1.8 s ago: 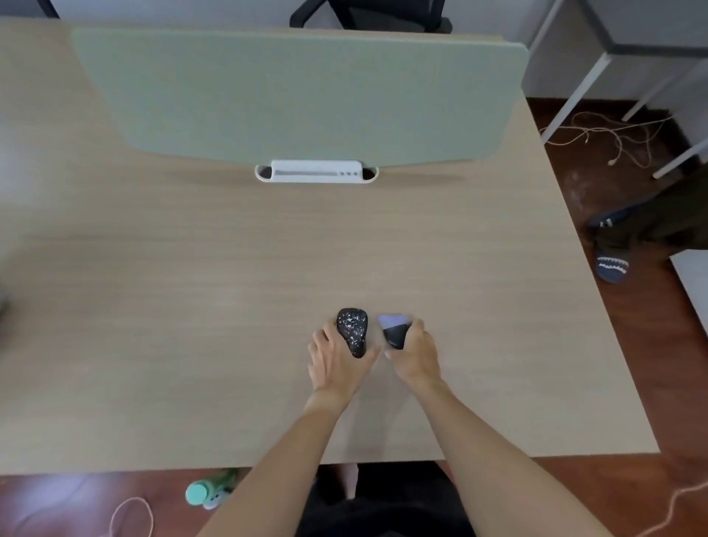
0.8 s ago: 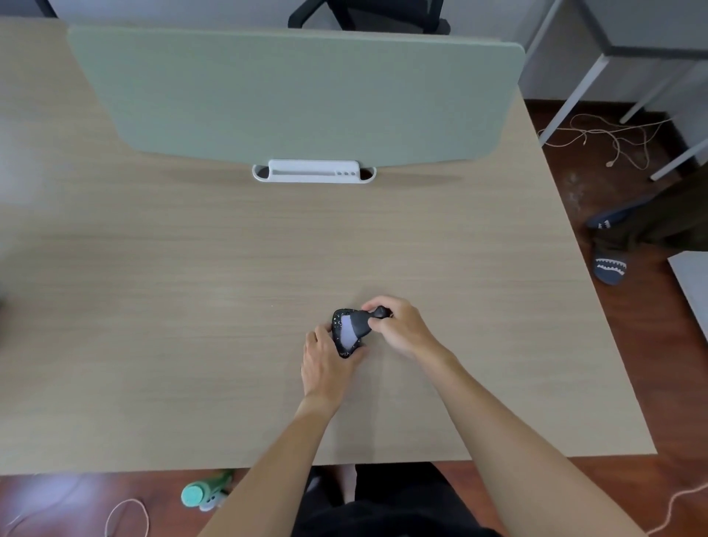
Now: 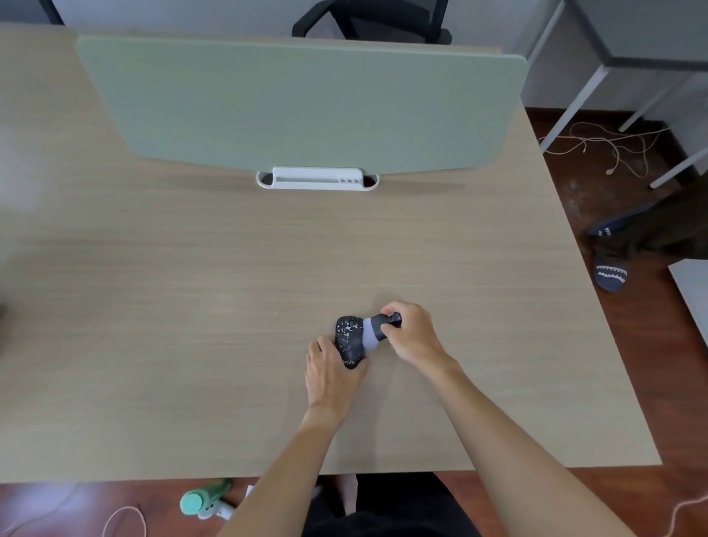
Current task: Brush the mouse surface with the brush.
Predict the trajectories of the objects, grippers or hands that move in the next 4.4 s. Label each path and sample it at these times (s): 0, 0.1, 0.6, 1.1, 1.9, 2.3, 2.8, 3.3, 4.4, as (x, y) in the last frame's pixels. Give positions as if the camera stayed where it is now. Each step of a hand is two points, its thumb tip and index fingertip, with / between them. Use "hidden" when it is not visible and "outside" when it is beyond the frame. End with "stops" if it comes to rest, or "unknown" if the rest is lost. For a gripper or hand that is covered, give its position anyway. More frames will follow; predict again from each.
small black brush with lavender bristles: (378, 327) (375, 326) (365, 322) (370, 309) (348, 316) (380, 312) (380, 314) (377, 327) (374, 306)
right hand: (393, 327)/(382, 318) (391, 326)/(378, 317) (382, 320)/(371, 316) (378, 316)/(371, 317) (365, 315)/(361, 313) (391, 310)/(392, 310) (390, 310)/(389, 308) (389, 324)/(388, 322) (380, 302)/(383, 304)

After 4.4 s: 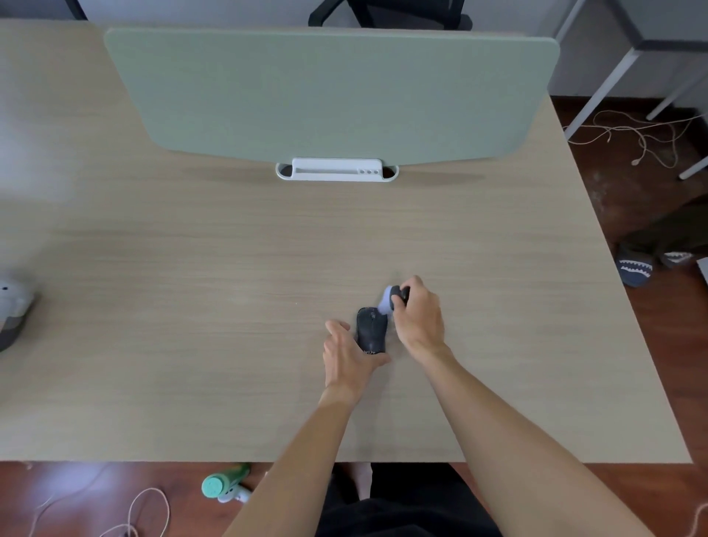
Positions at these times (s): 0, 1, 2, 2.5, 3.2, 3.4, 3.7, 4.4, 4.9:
small black brush with lavender bristles: (395, 297) (382, 296) (384, 325) (391, 298) (373, 307) (391, 296) (400, 306) (387, 341) (391, 350)
left hand: (393, 359)/(351, 333) (393, 357)/(347, 329) (395, 353)/(341, 324) (396, 355)/(341, 323) (394, 355)/(341, 325) (398, 355)/(343, 324) (377, 362)/(365, 301) (361, 359)/(379, 314) (380, 360)/(362, 290)
right hand: (401, 293)/(404, 295) (388, 297)/(392, 300) (396, 326)/(395, 323) (398, 298)/(398, 297) (383, 306)/(385, 304) (400, 298)/(403, 299) (407, 307)/(409, 308) (399, 346)/(405, 343) (401, 354)/(407, 351)

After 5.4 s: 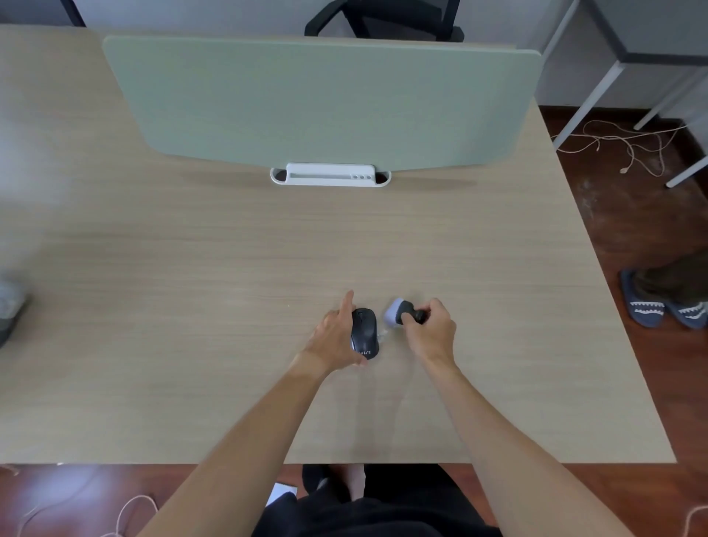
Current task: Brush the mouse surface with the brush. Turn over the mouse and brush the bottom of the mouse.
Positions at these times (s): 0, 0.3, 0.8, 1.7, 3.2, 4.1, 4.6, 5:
small black brush with lavender bristles: (406, 312) (392, 312) (392, 308) (394, 300) (383, 315) (384, 334) (396, 313) (403, 309)
left hand: (368, 365)/(349, 292) (368, 364)/(346, 291) (368, 367)/(349, 299) (370, 363)/(340, 291) (368, 360)/(357, 313) (365, 359)/(344, 320) (367, 364)/(347, 332) (355, 356)/(351, 335)
right hand: (409, 318)/(416, 319) (397, 320)/(403, 321) (399, 311)/(402, 310) (400, 305)/(404, 305) (395, 309)/(401, 332) (396, 330)/(396, 334) (402, 311)/(405, 314) (404, 305)/(407, 310)

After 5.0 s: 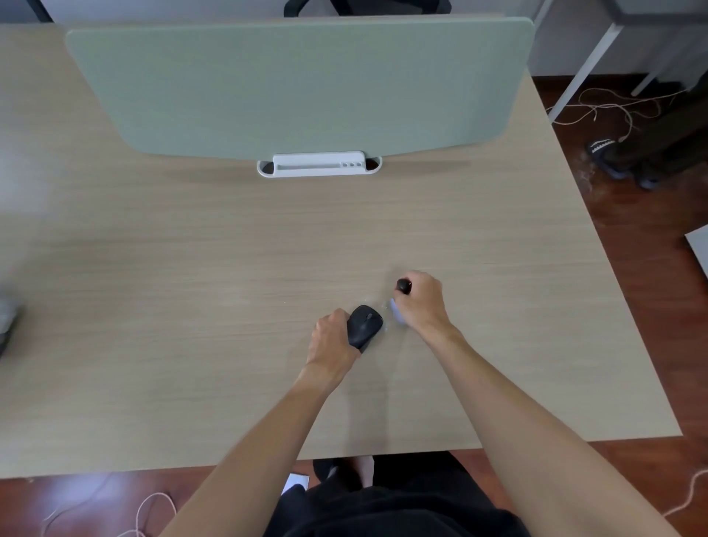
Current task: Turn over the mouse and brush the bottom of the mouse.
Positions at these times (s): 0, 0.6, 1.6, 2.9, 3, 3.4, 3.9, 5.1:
small black brush with lavender bristles: (400, 299) (353, 294) (349, 308) (356, 289) (359, 288) (364, 296) (369, 296) (377, 307)
left hand: (355, 350)/(349, 328) (354, 354)/(344, 340) (356, 354)/(324, 306) (353, 351)/(327, 309) (353, 351)/(327, 310) (357, 352)/(326, 313) (361, 352)/(330, 314) (363, 340)/(343, 325)
right hand: (401, 295)/(405, 300) (362, 286)/(379, 285) (354, 300)/(364, 304) (366, 291)/(364, 293) (369, 291)/(368, 293) (374, 299)/(375, 302) (380, 299)/(381, 304) (387, 300)/(386, 304)

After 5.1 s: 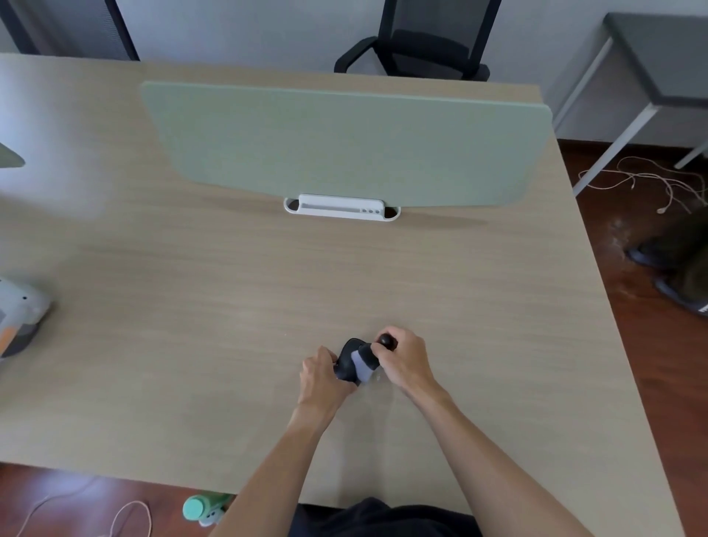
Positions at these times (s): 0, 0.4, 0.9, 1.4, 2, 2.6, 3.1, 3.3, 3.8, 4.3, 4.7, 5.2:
small black brush with lavender bristles: (370, 355) (356, 343) (369, 333) (355, 340) (361, 358) (369, 352) (364, 351) (367, 357) (355, 362) (377, 328) (368, 345) (347, 355)
left hand: (352, 386)/(335, 367) (360, 386)/(338, 370) (361, 384)/(324, 352) (357, 379)/(338, 358) (353, 375)/(335, 368) (358, 382)/(329, 346) (330, 387)/(349, 333) (328, 389)/(349, 335) (339, 392)/(352, 335) (334, 391)/(345, 338) (334, 392)/(343, 342) (335, 392)/(345, 321)
right hand: (381, 350)/(379, 353) (366, 338)/(368, 344) (381, 333)/(378, 335) (373, 348)/(363, 338) (379, 359)/(367, 353) (387, 356)/(376, 351) (381, 357)/(374, 352) (387, 363)/(381, 361) (373, 369)/(370, 368) (388, 334)/(383, 335) (379, 343)/(371, 343) (360, 354)/(353, 353)

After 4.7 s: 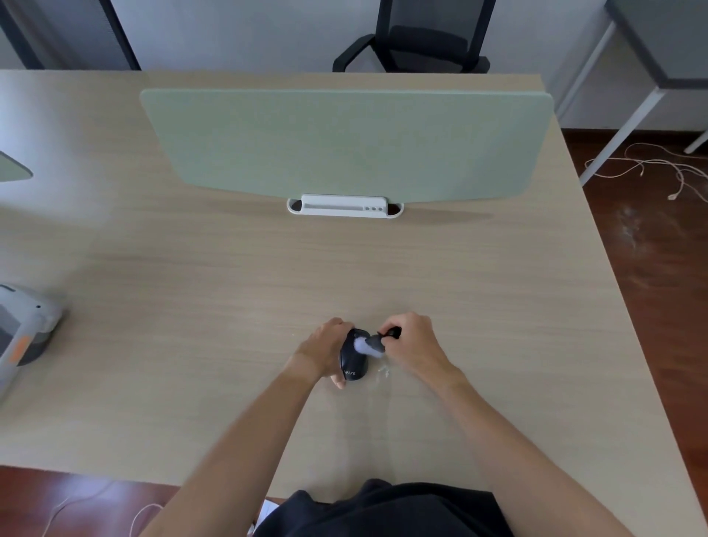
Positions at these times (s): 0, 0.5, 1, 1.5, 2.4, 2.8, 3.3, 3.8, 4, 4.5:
small black brush with lavender bristles: (375, 342) (354, 352) (382, 333) (370, 328) (360, 360) (350, 348) (365, 358) (402, 344) (407, 352) (400, 366)
left hand: (343, 390)/(350, 340) (344, 390)/(351, 319) (343, 391)/(350, 319) (343, 389)/(349, 316) (345, 388)/(349, 309) (365, 389)/(348, 321) (369, 388)/(339, 314) (367, 391)/(351, 325) (364, 391)/(359, 336) (361, 389)/(357, 341)
right hand: (385, 340)/(378, 341) (367, 351)/(360, 350) (395, 340)/(395, 346) (385, 335)/(377, 339) (378, 362)/(362, 363) (339, 343)/(352, 347) (372, 349)/(375, 350) (410, 352)/(415, 358) (421, 367)/(411, 362) (403, 391)/(392, 378)

